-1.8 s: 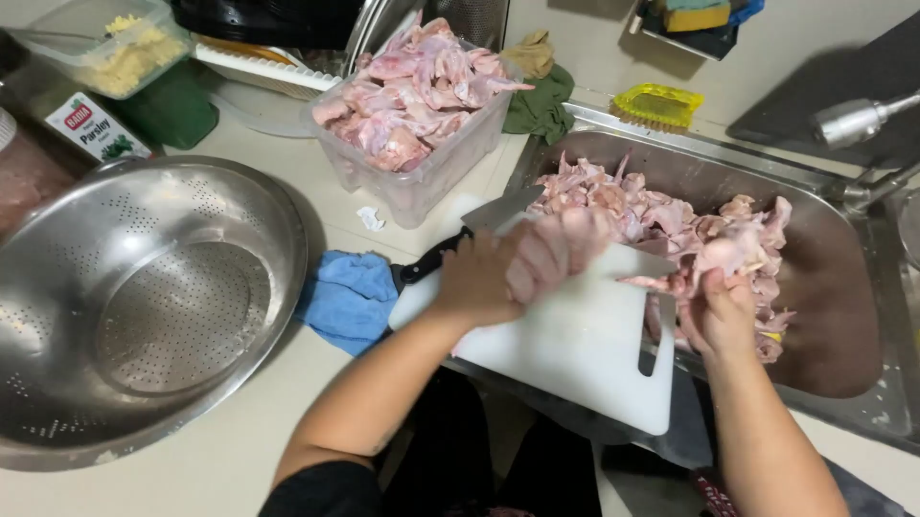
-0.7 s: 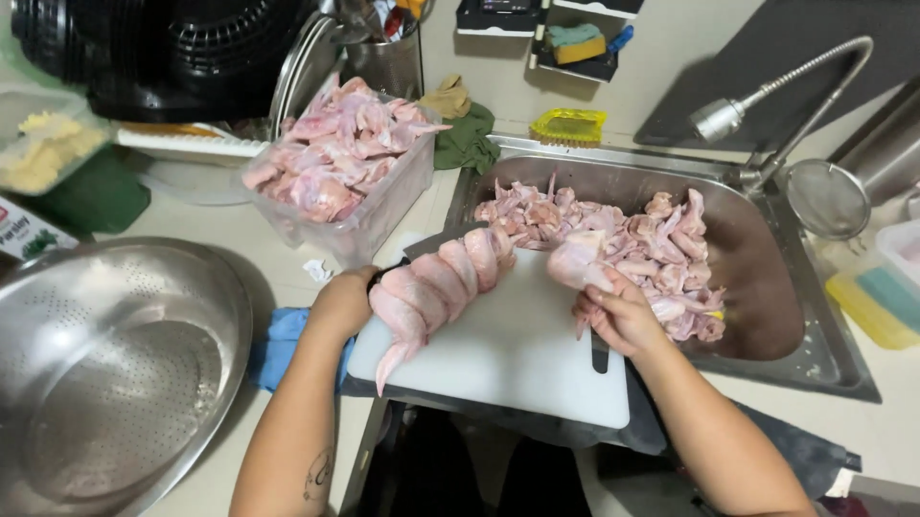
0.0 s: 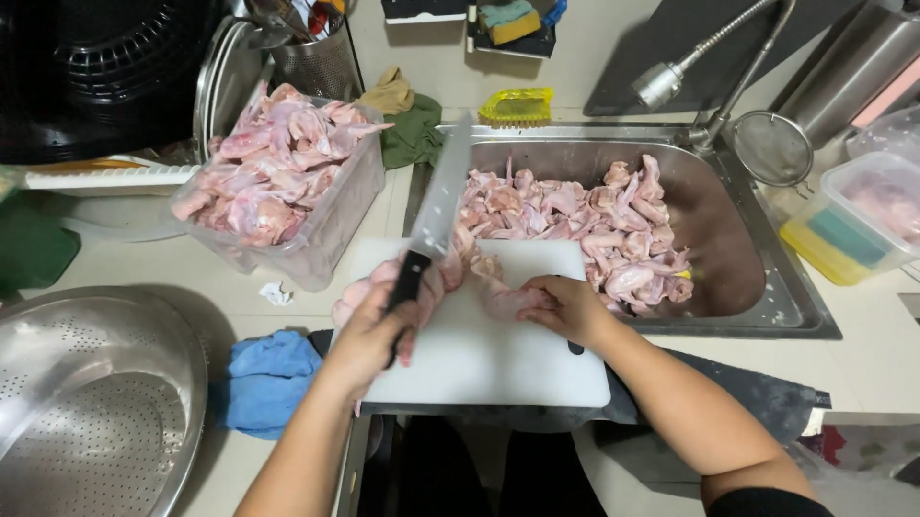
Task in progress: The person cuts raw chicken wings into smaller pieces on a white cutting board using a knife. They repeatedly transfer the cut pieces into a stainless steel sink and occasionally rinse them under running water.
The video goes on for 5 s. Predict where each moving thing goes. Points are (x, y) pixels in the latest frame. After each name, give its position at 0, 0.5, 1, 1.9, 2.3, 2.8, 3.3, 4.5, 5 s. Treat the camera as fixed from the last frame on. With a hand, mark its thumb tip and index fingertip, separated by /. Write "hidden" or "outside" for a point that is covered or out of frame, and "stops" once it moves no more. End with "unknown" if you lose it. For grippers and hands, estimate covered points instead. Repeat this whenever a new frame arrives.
black-handled kitchen knife: (428, 237) (491, 285) (416, 352) (483, 318) (502, 289) (482, 273) (468, 327) (435, 375) (431, 376)
raw chicken wing: (506, 292) (502, 311) (498, 310) (511, 295) (517, 296) (501, 321) (502, 320) (482, 271) hidden
left hand: (410, 307)/(415, 292) (468, 331)/(470, 289) (368, 395)/(396, 351) (450, 376)/(474, 328) (480, 333)/(482, 277) (462, 333)/(456, 291) (445, 366)/(427, 365) (390, 414)/(392, 404) (394, 418)/(394, 399)
right hand: (522, 313)/(525, 287) (519, 324)/(517, 301) (519, 322)/(511, 301) (529, 302)/(536, 297) (535, 305)/(541, 298) (519, 330)/(531, 326) (523, 327)/(532, 326) (482, 292)/(471, 249) (445, 237)/(425, 228)

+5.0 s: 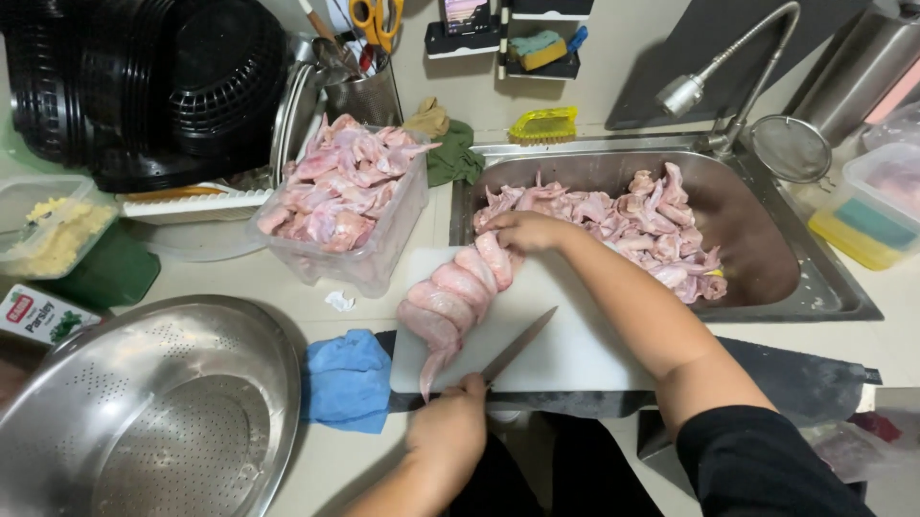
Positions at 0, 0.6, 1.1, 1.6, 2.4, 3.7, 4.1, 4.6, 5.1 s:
black-handled kitchen knife: (496, 366) (408, 293) (433, 291) stops
clump of raw chicken wings: (457, 292) (492, 303) (514, 292) (544, 282) (544, 275) (548, 283) (532, 288) (538, 274) (432, 293)
raw chicken wing: hidden hidden hidden hidden hidden (586, 276) (576, 294) (604, 230) (559, 305)
left hand: (464, 407)/(463, 390) (408, 326)/(388, 303) (516, 339)/(474, 284) (529, 339)/(522, 279) (531, 313)/(499, 291) (564, 323)/(540, 287) (548, 324)/(539, 302) (566, 296)/(546, 284) (484, 236)/(443, 232)
right hand: (501, 239)/(479, 233) (537, 283)/(547, 261) (543, 280)/(549, 239) (585, 244)/(576, 246) (595, 263)/(591, 257) (553, 321)/(546, 289) (555, 314)/(552, 289) (588, 241)/(587, 226) (571, 307)/(545, 272)

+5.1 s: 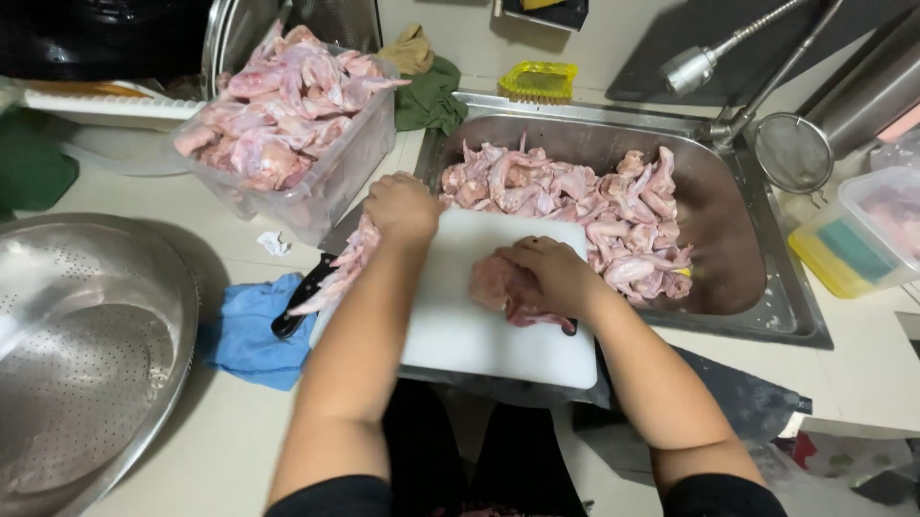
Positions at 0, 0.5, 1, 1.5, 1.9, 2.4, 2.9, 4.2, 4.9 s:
black-handled kitchen knife: (319, 270) (331, 247) (329, 245) (336, 205) (444, 253) (408, 307) (380, 315) (445, 301) (497, 271)
clump of raw chicken wings: (356, 258) (388, 244) stops
raw chicken wing: (506, 287) (501, 277) (490, 259) (467, 282) (474, 293) (466, 282) (477, 281) (501, 286) (517, 286)
left hand: (441, 200)/(397, 187) (314, 279)/(307, 269) (313, 285)/(301, 267) (341, 270)/(333, 246) (446, 294)/(439, 280) (391, 341)/(383, 338) (383, 325)/(361, 343) (441, 314)/(429, 328) (488, 305)/(464, 302)
right hand: (518, 291)/(498, 250) (514, 326)/(516, 288) (503, 280)/(505, 267) (490, 293)/(490, 270) (481, 302)/(481, 281) (478, 293)/(477, 268) (492, 296)/(490, 271) (521, 298)/(535, 293) (527, 297)/(541, 293)

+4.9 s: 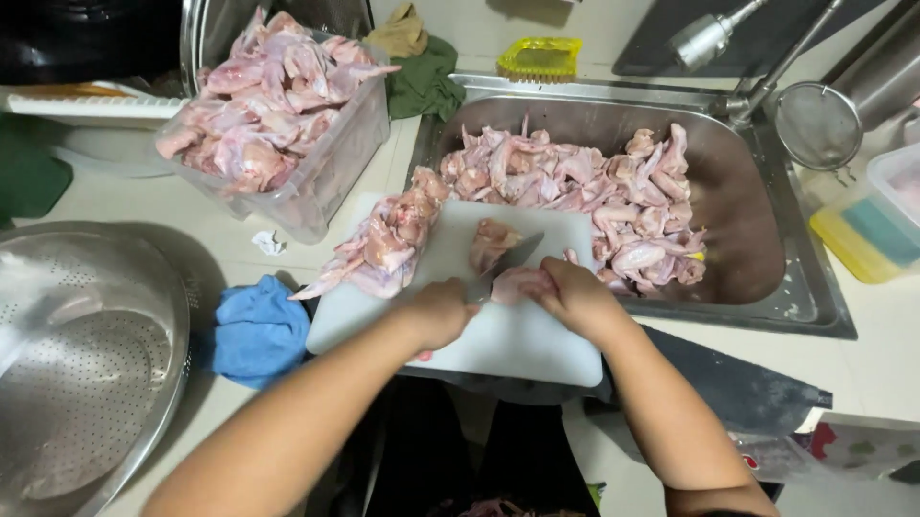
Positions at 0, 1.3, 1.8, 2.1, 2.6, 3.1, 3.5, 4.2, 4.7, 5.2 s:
black-handled kitchen knife: (489, 276) (371, 360) (393, 358) (370, 332) (341, 280) (330, 272) stops
clump of raw chicken wings: (391, 241) (358, 266) (383, 233) (397, 217) (492, 241) (495, 249) (492, 239) (473, 261) (463, 269) (463, 251)
raw chicken wing: hidden hidden hidden hidden hidden hidden hidden hidden (521, 238) (533, 192)
left hand: (484, 307)/(461, 302) (376, 380)/(343, 377) (405, 387)/(372, 363) (371, 362)/(347, 339) (345, 303)/(323, 281) (467, 254)/(448, 215) (504, 257)/(503, 227) (501, 281)/(498, 254) (496, 281)/(494, 258) (532, 233)/(511, 226)
right hand: (528, 291)/(543, 285) (357, 297)/(331, 242) (332, 282)/(330, 258) (359, 249)/(343, 244) (524, 253)/(537, 216) (531, 252)/(526, 218) (512, 249)/(523, 206) (502, 273)/(511, 229) (520, 252)/(522, 189) (525, 191)/(533, 164)

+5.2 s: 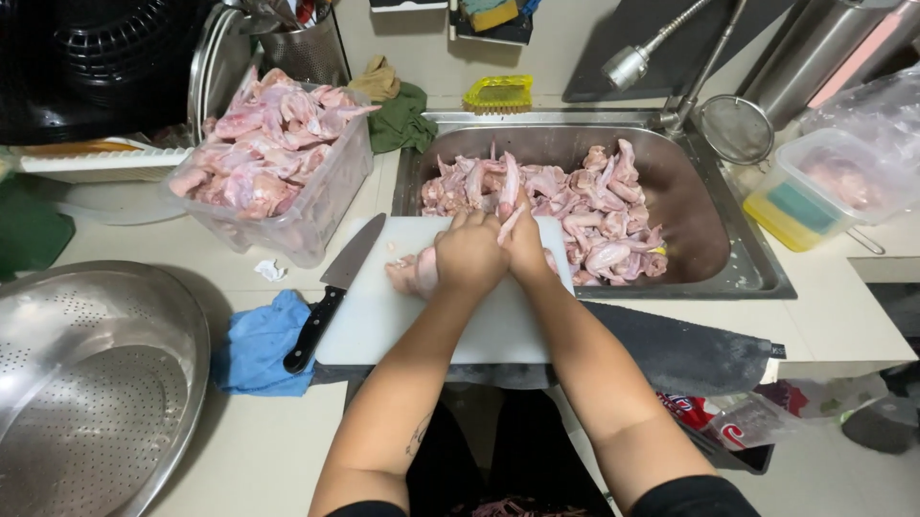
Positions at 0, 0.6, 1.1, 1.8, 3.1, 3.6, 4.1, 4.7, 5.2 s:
black-handled kitchen knife: (336, 290) (336, 290) (336, 290) (307, 293) (449, 256) (436, 278) (458, 257) (429, 304) (424, 317)
clump of raw chicken wings: (453, 261) (430, 276) (377, 269) (375, 256) stops
raw chicken wing: (509, 201) (489, 242) (499, 255) (461, 277) (463, 271) (469, 267) stops
left hand: (512, 236)/(493, 234) (499, 313)/(496, 297) (364, 321)/(369, 308) (314, 324)/(288, 303) (423, 300)/(416, 272) (410, 316)/(406, 306) (450, 288)/(441, 283) (415, 333)/(412, 302) (402, 354)/(399, 326)
right hand: (502, 201)/(506, 178) (502, 200)/(512, 182) (512, 271)/(515, 241) (481, 284)/(474, 265) (472, 290)/(465, 273) (475, 275)/(473, 254) (471, 277)/(474, 262) (481, 274)/(502, 269) (484, 266)/(499, 260)

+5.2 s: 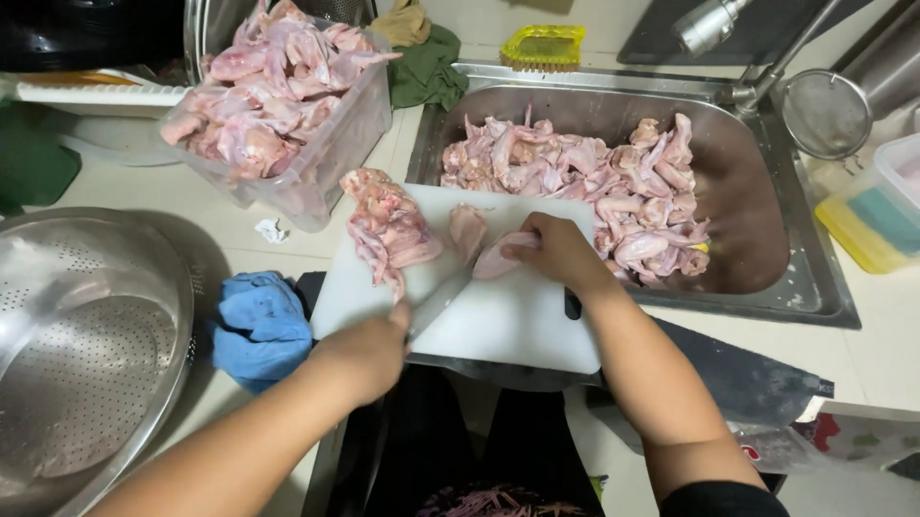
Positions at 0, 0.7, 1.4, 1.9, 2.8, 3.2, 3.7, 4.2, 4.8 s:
black-handled kitchen knife: (431, 306) (318, 283) (304, 325) (328, 256) (332, 276) stops
clump of raw chicken wings: (388, 227) (388, 227) (393, 215) (446, 246) (486, 226) (504, 230) (502, 217) (523, 207) (518, 211)
raw chicken wing: (493, 250) (471, 179) hidden hidden hidden hidden hidden hidden hidden
left hand: (404, 343)/(404, 309) (313, 322)/(320, 309) (310, 350)/(303, 302) (333, 287)/(337, 282) (494, 211)/(489, 226) (510, 183)/(497, 210) (480, 189)/(475, 215) (462, 238)/(445, 244) (507, 232)/(515, 200)
right hand: (505, 251)/(522, 245) (464, 257)/(468, 222) (397, 268)/(389, 248) (504, 230)/(480, 211) (511, 211)/(518, 222) (511, 201)/(527, 211) (528, 181)/(531, 211) (555, 171)/(550, 199) (501, 227)/(503, 220)

